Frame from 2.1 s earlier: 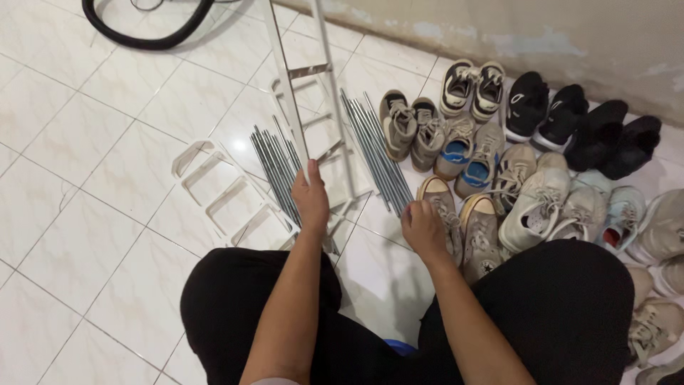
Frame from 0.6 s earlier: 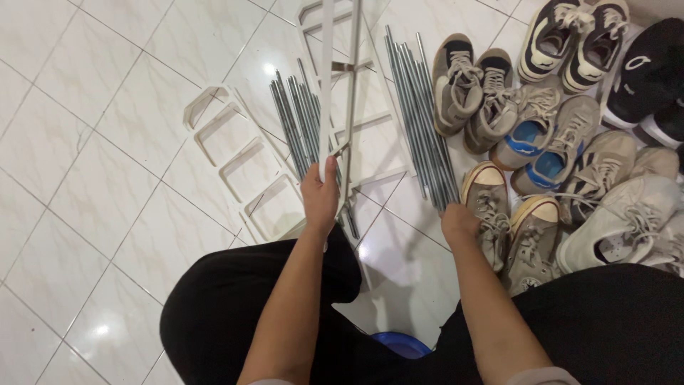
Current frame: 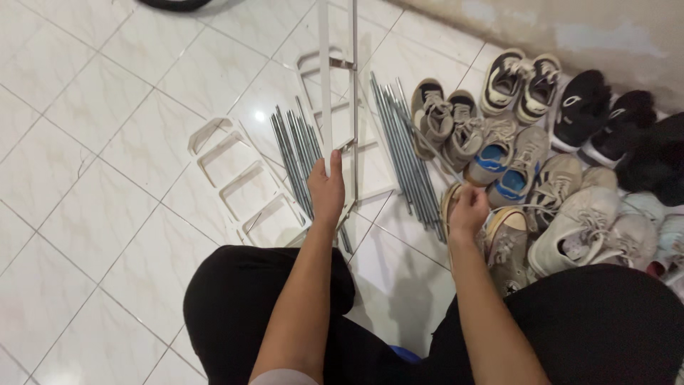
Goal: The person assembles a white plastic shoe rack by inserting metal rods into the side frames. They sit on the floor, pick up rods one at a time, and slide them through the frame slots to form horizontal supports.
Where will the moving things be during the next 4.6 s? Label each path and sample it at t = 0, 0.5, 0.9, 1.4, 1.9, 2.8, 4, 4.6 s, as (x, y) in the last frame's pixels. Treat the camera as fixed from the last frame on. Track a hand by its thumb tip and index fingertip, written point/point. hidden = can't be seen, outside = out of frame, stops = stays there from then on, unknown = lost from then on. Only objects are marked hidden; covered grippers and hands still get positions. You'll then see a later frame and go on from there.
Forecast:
white plastic ladder-shaped side frame: (338, 64) (377, 16) outside outside outside outside (370, 23) (393, 25)
gray metal rod: (433, 152) (586, 176) (583, 217) (550, 211) (535, 208) (550, 195) (557, 193) (540, 203)
left hand: (336, 151)/(332, 179) (366, 125)/(371, 124) (378, 102)/(372, 110) (352, 102)/(365, 85) (347, 114)/(367, 130) (345, 105)/(364, 130) (334, 110)/(369, 131) (374, 121)/(385, 135)
right hand: (468, 186)/(463, 192) (662, 88)/(653, 84) (476, 137)/(475, 115) (459, 120)/(463, 117) (458, 109)/(471, 94) (389, 190)/(391, 180) (389, 185)/(393, 180) (381, 185)/(387, 174)

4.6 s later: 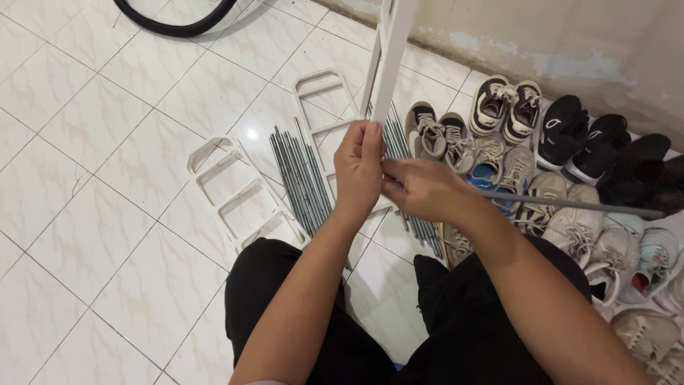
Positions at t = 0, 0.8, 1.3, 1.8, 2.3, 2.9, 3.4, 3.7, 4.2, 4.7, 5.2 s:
white plastic ladder-shaped side frame: (390, 43) (340, 54) (376, 51) (334, 42) (354, 56) (337, 50) (348, 61) (374, 64) (340, 53) (351, 59) (357, 61)
gray metal rod: (522, 199) (524, 148) (519, 198) (523, 157) (527, 172) (516, 154) (522, 174) (527, 194) (517, 159) (535, 180) (511, 193)
left hand: (373, 125)/(382, 139) (334, 106)/(350, 129) (364, 124)/(374, 138) (327, 103)/(343, 125) (335, 112)/(363, 131) (337, 105)/(344, 125) (347, 116)/(358, 131) (362, 127)/(374, 142) (326, 110)/(347, 125) (341, 117)/(358, 135) (337, 110)/(351, 128)
right hand: (378, 186)/(383, 178) (387, 174)/(395, 170) (379, 180)/(395, 192) (380, 177)/(391, 166) (386, 177)/(401, 184) (386, 174)/(392, 167) (372, 185)/(388, 181) (380, 188)/(387, 203) (373, 180)/(376, 163) (371, 184)/(389, 186) (365, 191)/(373, 170)

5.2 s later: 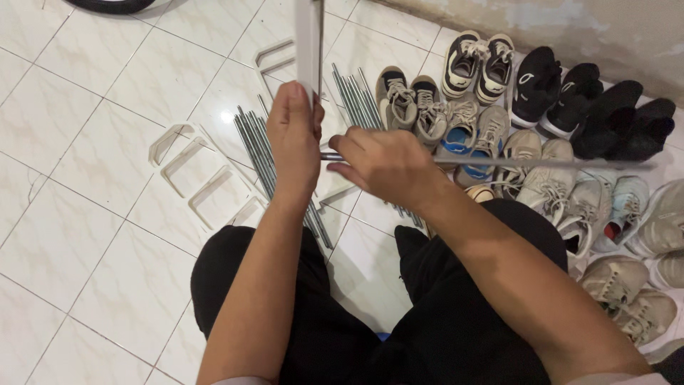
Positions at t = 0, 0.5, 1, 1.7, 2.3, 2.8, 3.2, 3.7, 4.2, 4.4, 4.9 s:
white plastic ladder-shaped side frame: (310, 27) (312, 27) (334, 34) (193, 69) (165, 98) (161, 113) (167, 101) (149, 95) (139, 65) (160, 53) (213, 57)
gray metal rod: (486, 161) (500, 144) (491, 170) (390, 107) (316, 141) (296, 153) (299, 151) (311, 135) (340, 104) (380, 109) (406, 153)
white plastic ladder-shaped side frame: (299, 115) (299, 115) (299, 115) (299, 115) (299, 115) (299, 115) (300, 120) (325, 93) (410, 40) (472, 15) (481, 8)
left hand: (294, 86)/(314, 105) (295, 87)/(319, 107) (326, 105)/(342, 122) (209, 95)/(228, 105) (197, 134)/(204, 137) (195, 151)/(198, 157) (199, 145)/(204, 153) (188, 143)/(195, 145) (182, 117)/(203, 134) (188, 116)/(205, 132) (239, 152)/(238, 151)
right hand: (335, 173)/(342, 149) (342, 165)/(359, 161) (346, 169)/(358, 187) (352, 163)/(348, 157) (363, 196)/(363, 188) (345, 209)/(333, 189) (323, 223)/(336, 214) (356, 165)/(361, 168) (476, 32)/(457, 61) (534, 13)/(517, 37) (500, 101)/(503, 91)

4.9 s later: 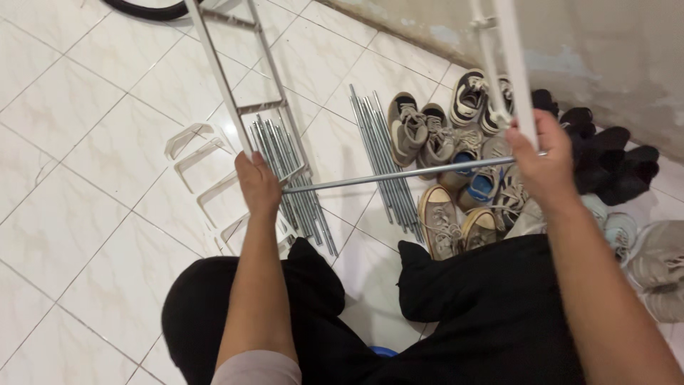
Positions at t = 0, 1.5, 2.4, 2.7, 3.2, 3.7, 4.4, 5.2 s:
white plastic ladder-shaped side frame: (242, 62) (273, 134) (277, 121) (270, 121) (262, 123) (257, 120) (251, 126) (250, 131)
gray metal rod: (415, 172) (356, 195) (348, 198) (341, 196) (335, 198) (330, 201) (327, 194) (329, 199)
white plastic ladder-shaped side frame: (502, 48) (417, 117) (421, 120) (427, 114) (431, 114) (424, 117) (415, 122) (417, 124)
left hand: (255, 155)/(253, 153) (418, 189)/(423, 175) (429, 193)/(414, 193) (435, 195)/(419, 192) (434, 195)/(418, 193) (430, 195)/(418, 191) (424, 174)/(409, 175) (427, 181)/(405, 197)
right hand: (511, 134)/(514, 124) (480, 163)/(450, 174) (457, 172)/(441, 175) (453, 175)/(441, 170) (449, 176)/(440, 168) (441, 175)/(434, 171) (442, 181)/(440, 154) (442, 174)/(432, 176)

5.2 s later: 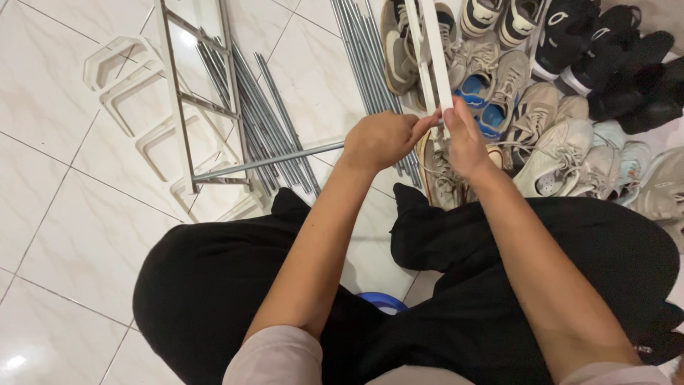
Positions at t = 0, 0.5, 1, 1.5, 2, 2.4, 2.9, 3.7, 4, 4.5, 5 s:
white plastic ladder-shaped side frame: (201, 66) (204, 71) (202, 54) (216, 59) (217, 56) (226, 69) (206, 38) (200, 15) (197, 20) (120, 56) (82, 138)
gray metal rod: (315, 150) (313, 148) (309, 138) (325, 146) (329, 144) (347, 154) (362, 155) (357, 157) (351, 162) (331, 171) (326, 176)
white plastic ladder-shaped side frame: (425, 43) (426, 47) (437, 45) (434, 28) (425, 25) (433, 32) (468, 13) (505, 21) (523, 27) (524, 76) (515, 101)
left hand: (434, 120)/(406, 140) (435, 116)/(409, 134) (440, 109)/(409, 128) (443, 113)/(421, 123) (288, 98)/(261, 85) (229, 153)/(223, 167) (231, 139)/(238, 159) (233, 128)/(234, 135) (241, 135)/(232, 132) (216, 152)/(228, 163) (216, 173)/(229, 176)
right hand: (451, 109)/(437, 111) (450, 110)/(436, 112) (455, 105)/(438, 105) (455, 105)/(442, 103) (449, 111)/(437, 115) (460, 111)/(452, 100) (480, 103)/(478, 105) (458, 143)/(468, 132) (445, 159)/(460, 148) (424, 169)/(433, 161) (417, 172)/(425, 165)

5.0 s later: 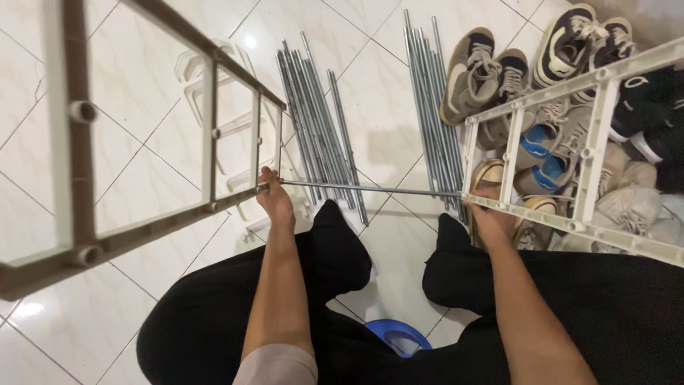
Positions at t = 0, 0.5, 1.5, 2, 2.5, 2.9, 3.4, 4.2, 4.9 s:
white plastic ladder-shaped side frame: (150, 118) (150, 114) (177, 164) (164, 160) (174, 115) (166, 115) (131, 162) (156, 140) (144, 122)
gray metal rod: (370, 189) (369, 185) (353, 158) (363, 152) (360, 140) (353, 146) (338, 152) stops
white plastic ladder-shaped side frame: (593, 148) (593, 115) (567, 74) (552, 81) (533, 70) (528, 72) (502, 61) (491, 51) (495, 50)
stack of white plastic side frames: (233, 134) (233, 134) (233, 134) (233, 134) (233, 134) (208, 127) (199, 133) stops
left hand: (264, 168)/(275, 171) (259, 171)/(272, 174) (254, 157)/(263, 158) (271, 152)/(275, 154) (275, 147)/(260, 143) (277, 170)/(253, 153) (246, 177)/(237, 172) (250, 179)/(238, 175) (359, 185)/(350, 191)
right hand: (465, 202)/(475, 195) (465, 189)/(475, 183) (461, 147)/(464, 147) (463, 144)/(465, 143) (458, 130)/(460, 130) (461, 134)/(463, 132) (441, 128)/(442, 128) (422, 137)/(425, 136) (426, 182)/(436, 184)

